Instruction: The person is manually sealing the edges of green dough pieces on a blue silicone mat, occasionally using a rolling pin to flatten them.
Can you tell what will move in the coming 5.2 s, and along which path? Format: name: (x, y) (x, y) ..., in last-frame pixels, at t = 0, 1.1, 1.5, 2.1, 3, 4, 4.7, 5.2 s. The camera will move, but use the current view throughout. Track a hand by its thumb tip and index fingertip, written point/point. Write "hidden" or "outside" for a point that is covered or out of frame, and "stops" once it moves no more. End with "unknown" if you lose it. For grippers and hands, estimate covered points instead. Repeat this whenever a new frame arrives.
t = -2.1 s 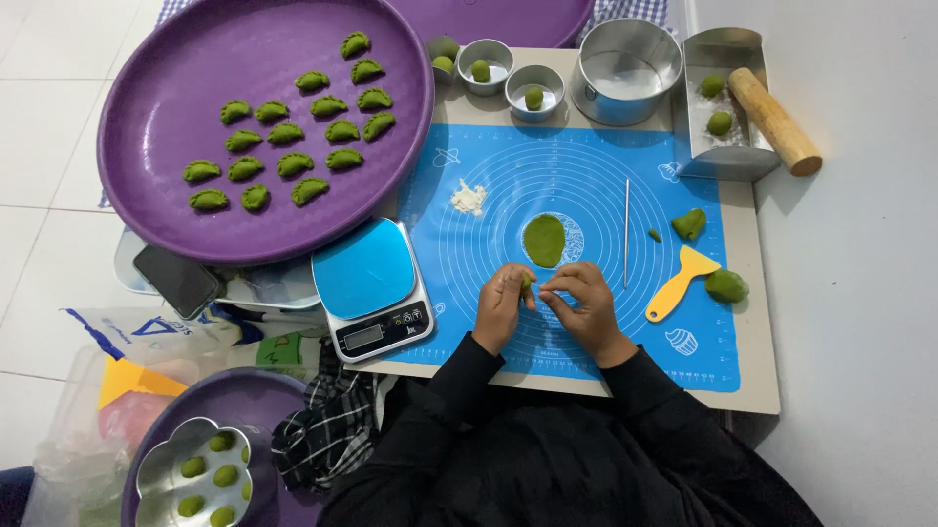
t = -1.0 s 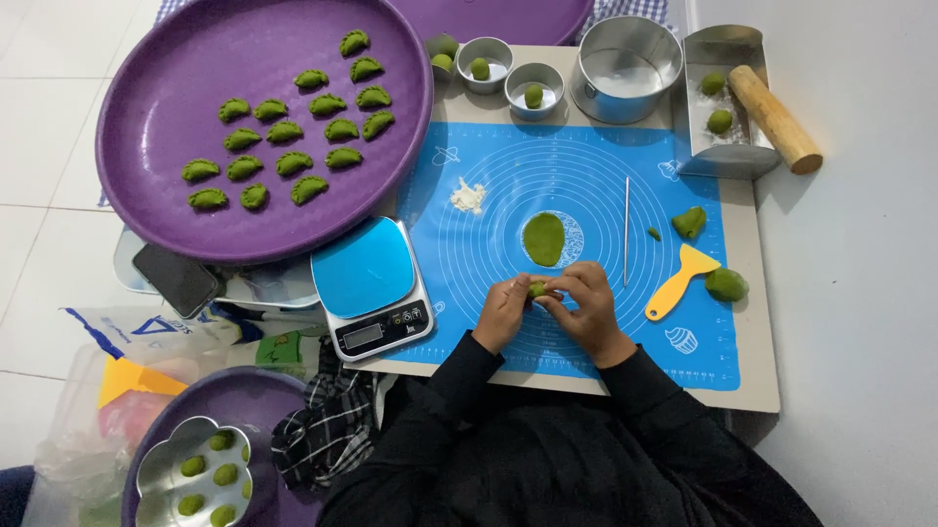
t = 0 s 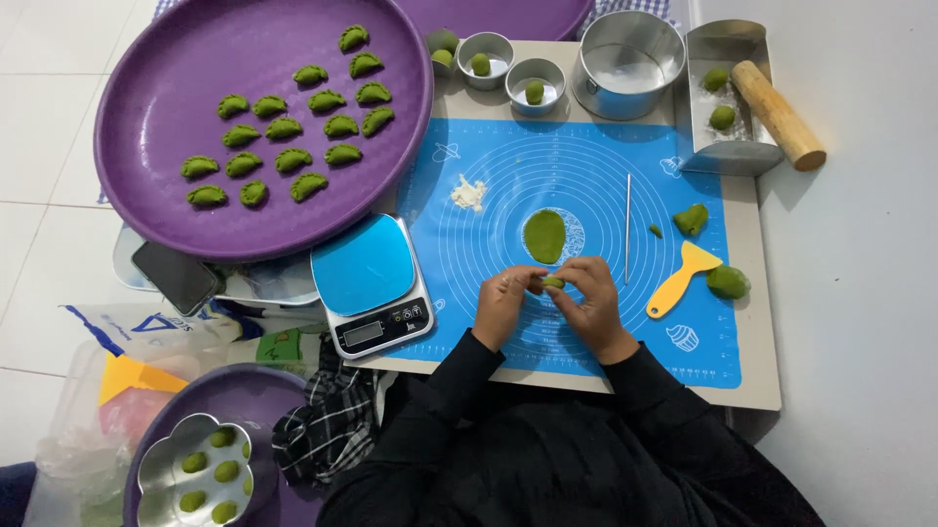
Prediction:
small green dough piece: (542, 284) (477, 186) (496, 190) (529, 265) (534, 267) stops
left hand: (522, 268)/(545, 272) (455, 255)/(470, 243) (472, 255)/(476, 242) (528, 268)/(530, 267) (526, 267)/(531, 265) (514, 268)/(517, 245) (535, 279)/(536, 247) (532, 277)/(536, 261)
right hand: (544, 284)/(550, 276) (477, 181)/(472, 182) (499, 192)/(490, 184) (532, 265)/(529, 261) (532, 271)/(543, 264) (531, 267)/(534, 257) (536, 265)/(534, 260) (533, 266)/(542, 267)

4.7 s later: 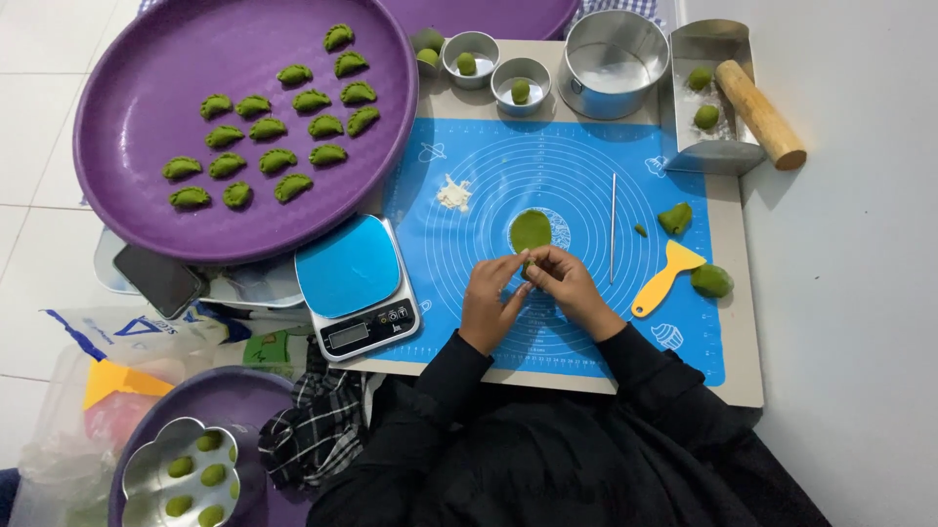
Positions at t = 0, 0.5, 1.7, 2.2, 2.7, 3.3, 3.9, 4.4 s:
left hand: (525, 281)/(526, 250) (522, 280)/(526, 264) (513, 269)/(518, 267) (525, 282)/(527, 257) (513, 269)/(518, 267) (507, 269)/(519, 256) (499, 268)/(492, 235) (526, 287)/(529, 265)
right hand: (526, 267)/(525, 262) (524, 268)/(532, 269) (518, 280)/(523, 279) (527, 269)/(529, 281) (522, 276)/(520, 265) (515, 282)/(512, 263) (520, 275)/(513, 266) (531, 270)/(525, 262)

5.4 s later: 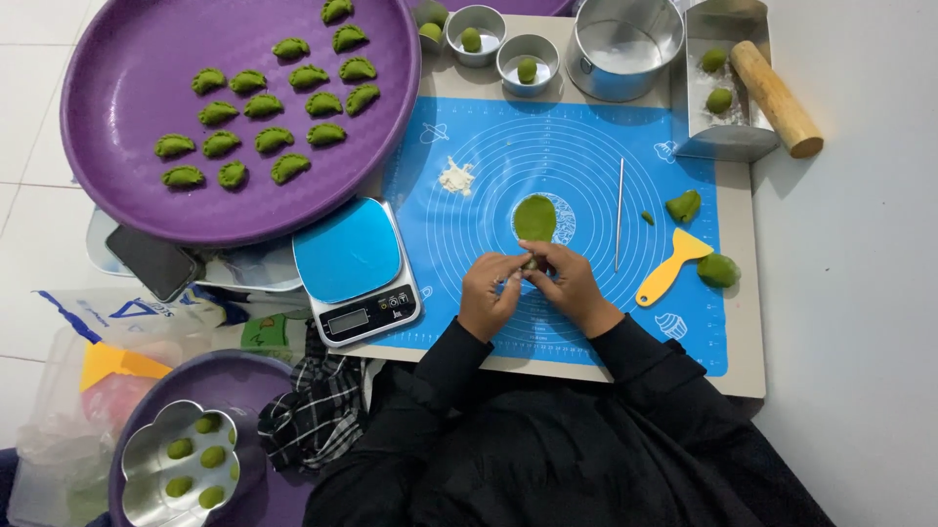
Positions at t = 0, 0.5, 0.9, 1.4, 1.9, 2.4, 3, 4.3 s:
left hand: (517, 265)/(531, 256) (519, 263)/(524, 258) (518, 259)/(526, 256) (524, 264)/(532, 260) (535, 269)/(531, 250) (514, 256)/(522, 252) (523, 262)/(536, 248) (492, 249)/(508, 270)
right hand: (519, 274)/(523, 242) (520, 271)/(526, 246) (526, 264)/(530, 258) (528, 263)/(529, 246) (530, 257)/(533, 260) (520, 266)/(521, 255) (534, 253)/(527, 255) (529, 270)/(531, 249)

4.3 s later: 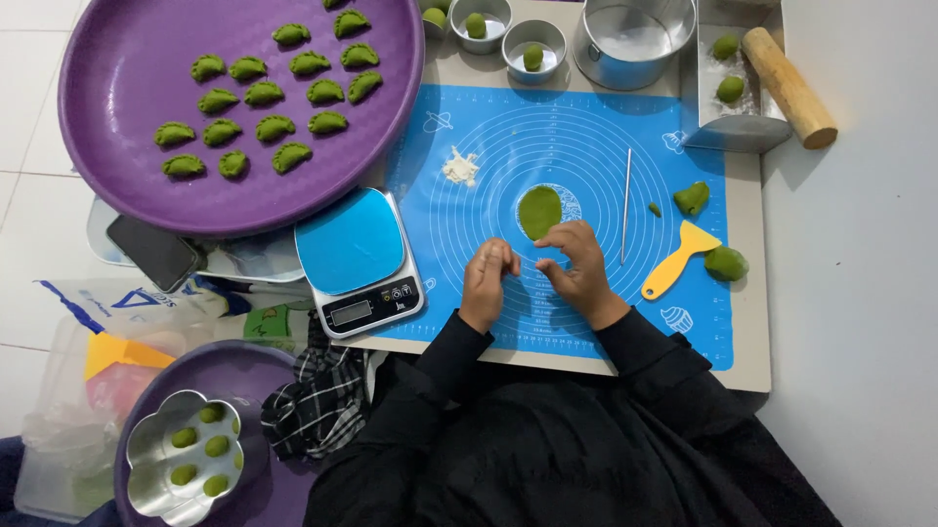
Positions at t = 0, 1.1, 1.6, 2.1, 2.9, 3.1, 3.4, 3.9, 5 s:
left hand: (495, 243)/(511, 264) (498, 243)/(522, 258) (490, 240)/(512, 256) (482, 242)/(503, 263) (501, 242)/(512, 231) (495, 243)/(512, 231) (510, 249)/(506, 226) (504, 246)/(513, 227) (479, 238)/(496, 209)
right hand: (532, 265)/(535, 243) (531, 252)/(531, 247) (529, 253)/(529, 248) (528, 252)/(528, 251) (529, 251)/(529, 250) (530, 253)/(528, 250) (529, 251)/(528, 250) (528, 251)/(527, 250) (503, 254)/(499, 246)

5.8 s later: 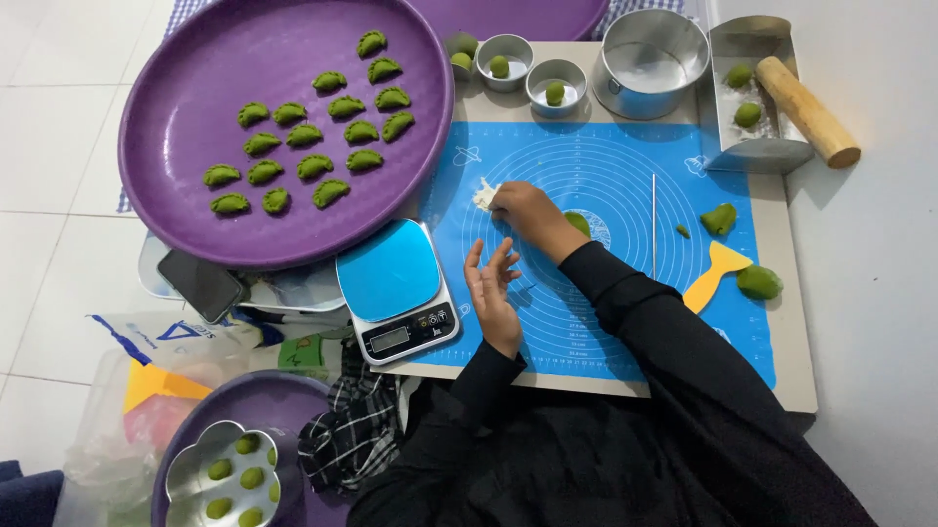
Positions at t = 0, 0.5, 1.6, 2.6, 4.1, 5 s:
small green dough piece: hidden (500, 212) (556, 277) stops
left hand: (483, 266)/(482, 240) (504, 268)/(500, 249) (550, 278)/(558, 270) (546, 278)/(556, 264) (555, 279)/(557, 277) (549, 277)/(555, 273)
right hand: (492, 213)/(498, 213) (497, 210)/(498, 207) (551, 288)/(560, 271) (565, 277)/(560, 275) (563, 281)/(570, 264) (554, 288)/(559, 285)

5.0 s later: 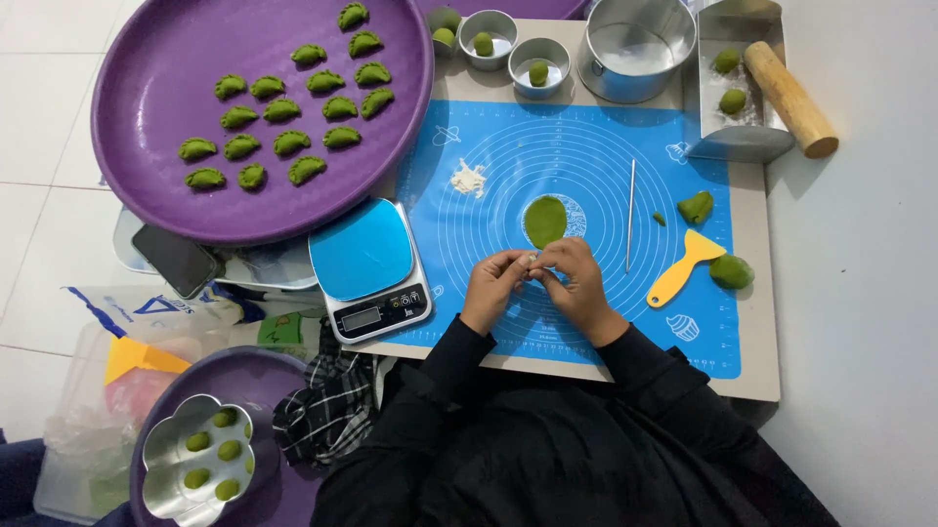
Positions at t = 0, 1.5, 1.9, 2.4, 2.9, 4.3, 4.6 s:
left hand: (525, 258)/(532, 255) (534, 266)/(551, 253) (524, 259)/(536, 257) (531, 263)/(548, 248) (525, 260)/(533, 260) (528, 266)/(528, 259) (516, 259)/(522, 251)

